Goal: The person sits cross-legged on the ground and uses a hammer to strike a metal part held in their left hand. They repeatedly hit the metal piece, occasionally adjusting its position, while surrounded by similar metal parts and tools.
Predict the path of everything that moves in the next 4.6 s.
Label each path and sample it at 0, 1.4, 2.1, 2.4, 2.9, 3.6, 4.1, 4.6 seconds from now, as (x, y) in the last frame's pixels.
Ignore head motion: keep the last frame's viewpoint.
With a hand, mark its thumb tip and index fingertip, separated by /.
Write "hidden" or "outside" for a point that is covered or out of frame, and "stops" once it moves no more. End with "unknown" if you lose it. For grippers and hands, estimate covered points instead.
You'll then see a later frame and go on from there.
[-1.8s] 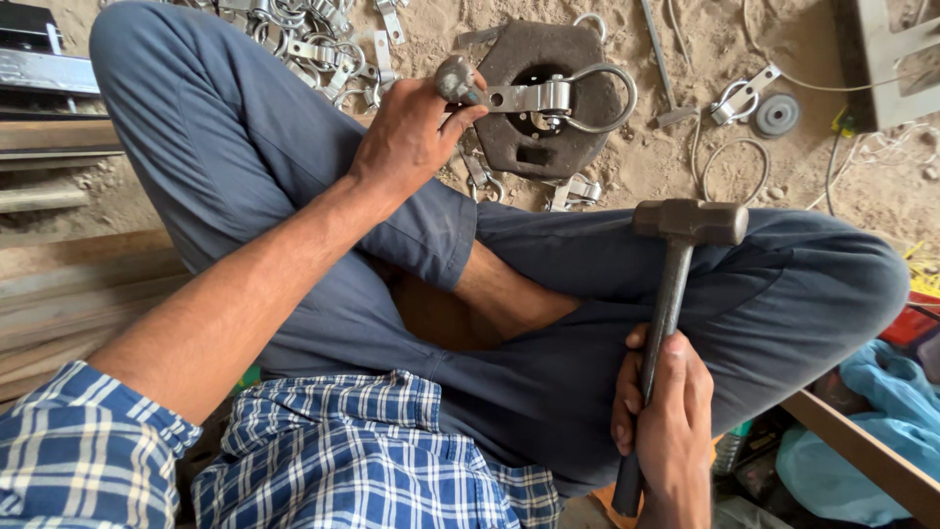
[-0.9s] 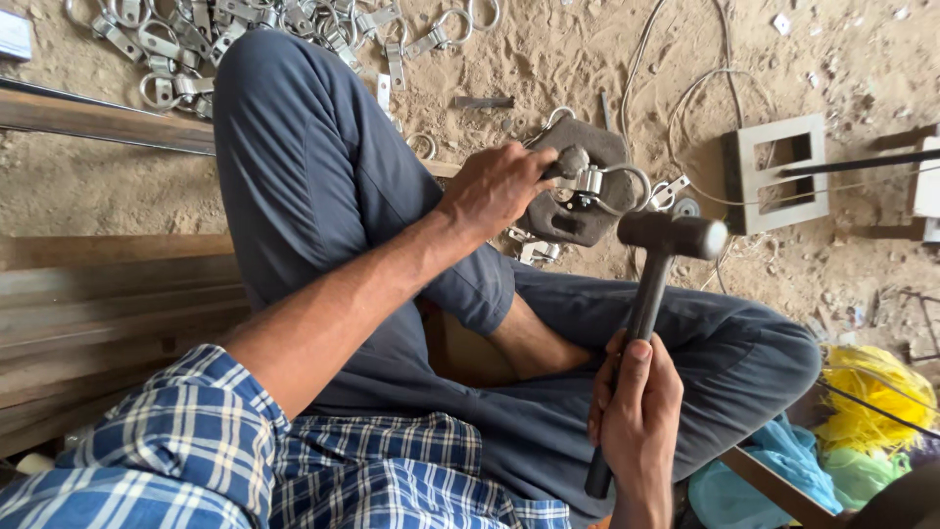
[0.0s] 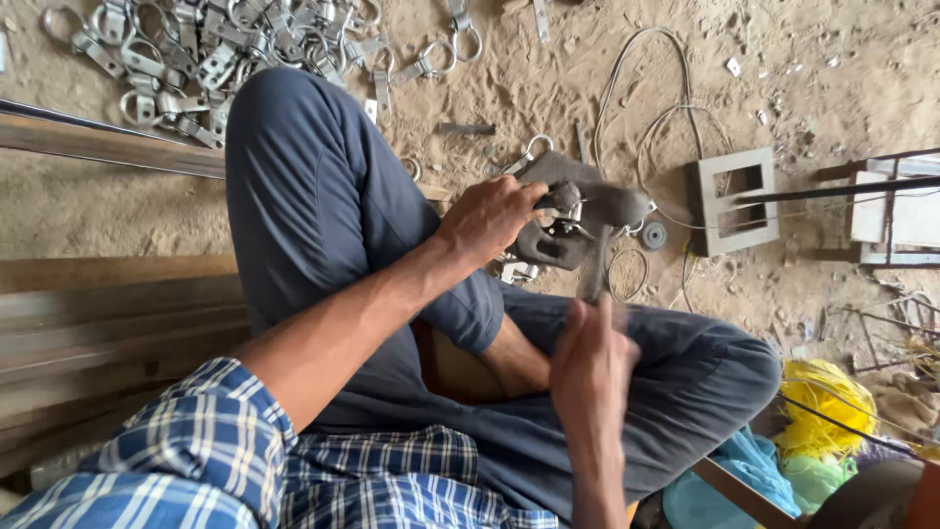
steel hammer: (598, 257) (678, 359) (659, 349) (648, 319) (597, 253) (683, 299) (659, 241) (666, 257)
steel punch with mushroomed head: (560, 198) (517, 172) (543, 180) (550, 185) (543, 193) (483, 122) (486, 129) (496, 136)
metal strap clamp with ring: (582, 217) (588, 204) (585, 201) (582, 205) (570, 214) (572, 197) stops
left hand: (540, 209)/(540, 184) (536, 198)/(532, 180) (535, 202)/(538, 169) (538, 205)/(537, 181) (544, 204)/(541, 185) (506, 147)/(502, 146) (510, 152)/(502, 146) (521, 157)/(511, 153)
right hand: (594, 313)/(586, 324) (689, 392)/(638, 393) (658, 376)/(621, 388) (645, 375)/(623, 382) (590, 304)/(580, 325) (691, 321)/(654, 325) (672, 254)/(654, 269) (676, 252)/(662, 264)

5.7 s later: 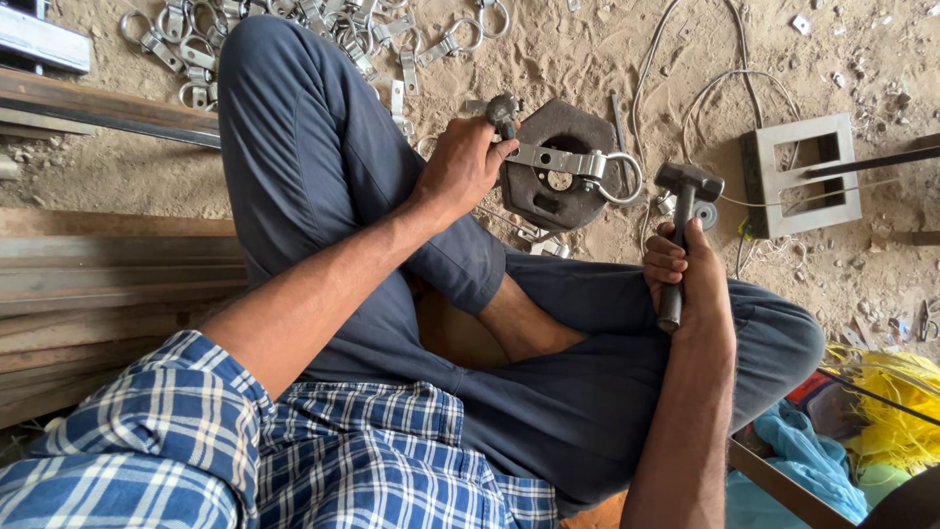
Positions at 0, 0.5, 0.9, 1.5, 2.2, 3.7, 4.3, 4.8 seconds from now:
steel hammer: (683, 220) (682, 220) (682, 219) (682, 218) (685, 216) (689, 210) (615, 214) (671, 218)
steel punch with mushroomed head: (504, 118) (507, 132) (507, 134) (503, 129) (509, 127) (546, 137) (544, 145) (549, 150)
left hand: (512, 147)/(506, 136) (516, 149)/(512, 133) (512, 151)/(510, 134) (515, 146)/(505, 140) (521, 150)/(524, 134) (539, 159)/(531, 146) (540, 165)/(535, 138) (540, 166)/(539, 141)
right hand: (695, 218)/(671, 232) (693, 216)/(670, 231) (694, 216)/(669, 231) (694, 217)/(669, 232) (696, 216)/(670, 230) (702, 215)/(672, 228) (602, 248)/(588, 273) (603, 265)/(602, 272)

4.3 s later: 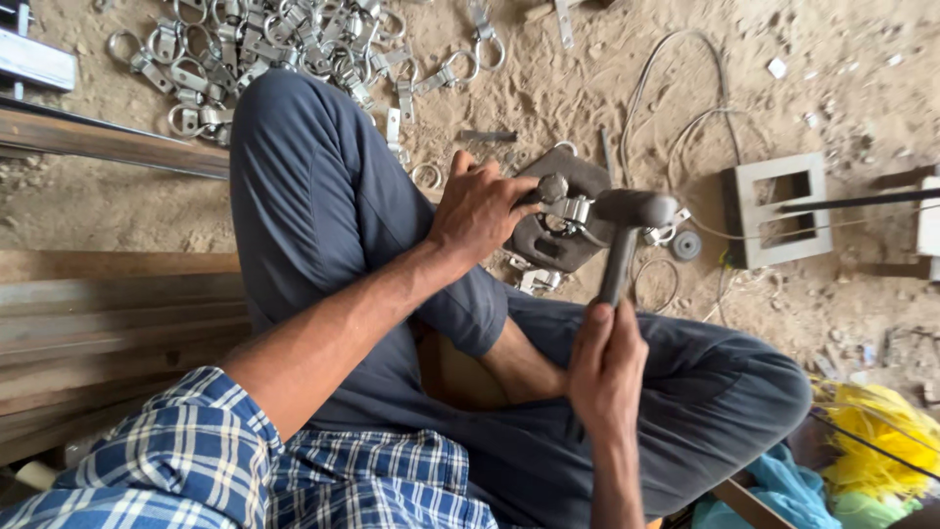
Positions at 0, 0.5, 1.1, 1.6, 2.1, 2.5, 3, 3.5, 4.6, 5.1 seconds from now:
steel hammer: (617, 267) (674, 280) (646, 343) (646, 336) (640, 328) (607, 324) (796, 405) (639, 347) (654, 340) (655, 337)
steel punch with mushroomed head: (545, 191) (549, 196) (515, 165) (514, 177) (517, 175) (548, 181) (558, 194) (534, 177) (523, 162) (514, 159)
left hand: (541, 210)/(536, 183) (541, 211)/(539, 186) (527, 190)/(517, 179) (526, 204)/(516, 184) (529, 202)/(523, 181) (537, 200)/(527, 179) (526, 203)/(538, 185) (533, 197)/(522, 184) (535, 187)/(525, 180) (528, 187)/(524, 172)
right hand: (605, 301)/(590, 322) (608, 322)/(606, 327) (655, 368)/(610, 373) (658, 358)/(617, 365) (650, 353)/(609, 364) (610, 351)/(582, 369) (679, 374)/(653, 356) (643, 379)/(603, 381) (661, 372)/(617, 375) (663, 368)/(618, 371)

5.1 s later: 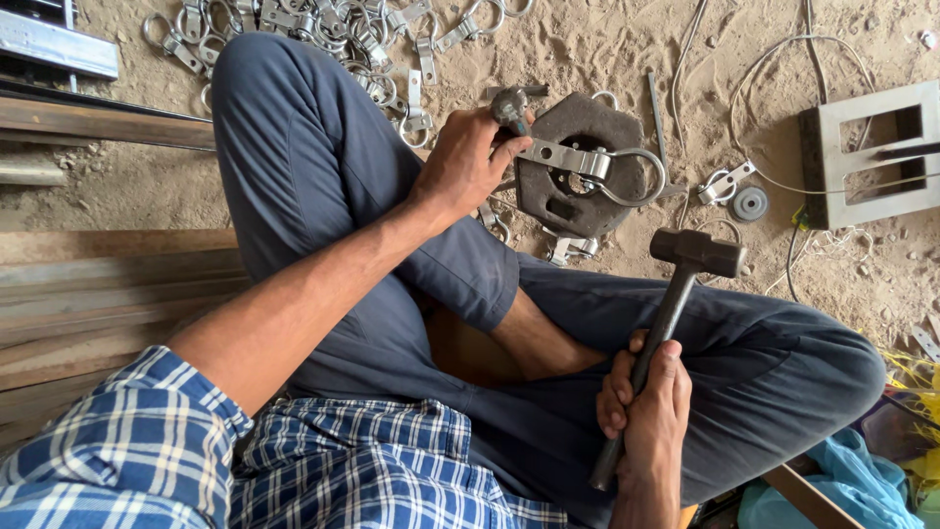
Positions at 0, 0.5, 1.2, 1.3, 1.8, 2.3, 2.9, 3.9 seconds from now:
steel hammer: (673, 306) (673, 307) (663, 301) (660, 299) (631, 280) (587, 211) (679, 300) (690, 489)
steel punch with mushroomed head: (511, 112) (513, 123) (540, 128) (550, 132) (555, 142) (554, 154) (505, 89) (522, 117)
metal strap clamp with ring: (595, 165) (597, 165) (597, 159) (597, 160) (597, 166) (623, 176) (594, 171) (557, 190)
left hand: (528, 142)/(524, 126) (530, 157)/(526, 135) (545, 156)/(544, 113) (549, 158)/(546, 115) (547, 163)/(543, 142) (551, 167)/(553, 143) (527, 118)/(518, 107) (531, 181)/(516, 155)
right hand: (680, 341)/(629, 344) (680, 343)/(631, 344) (672, 335)/(625, 341) (670, 334)/(624, 339) (617, 316)/(594, 336) (590, 294)/(598, 287) (650, 335)/(632, 360) outside/(597, 498)

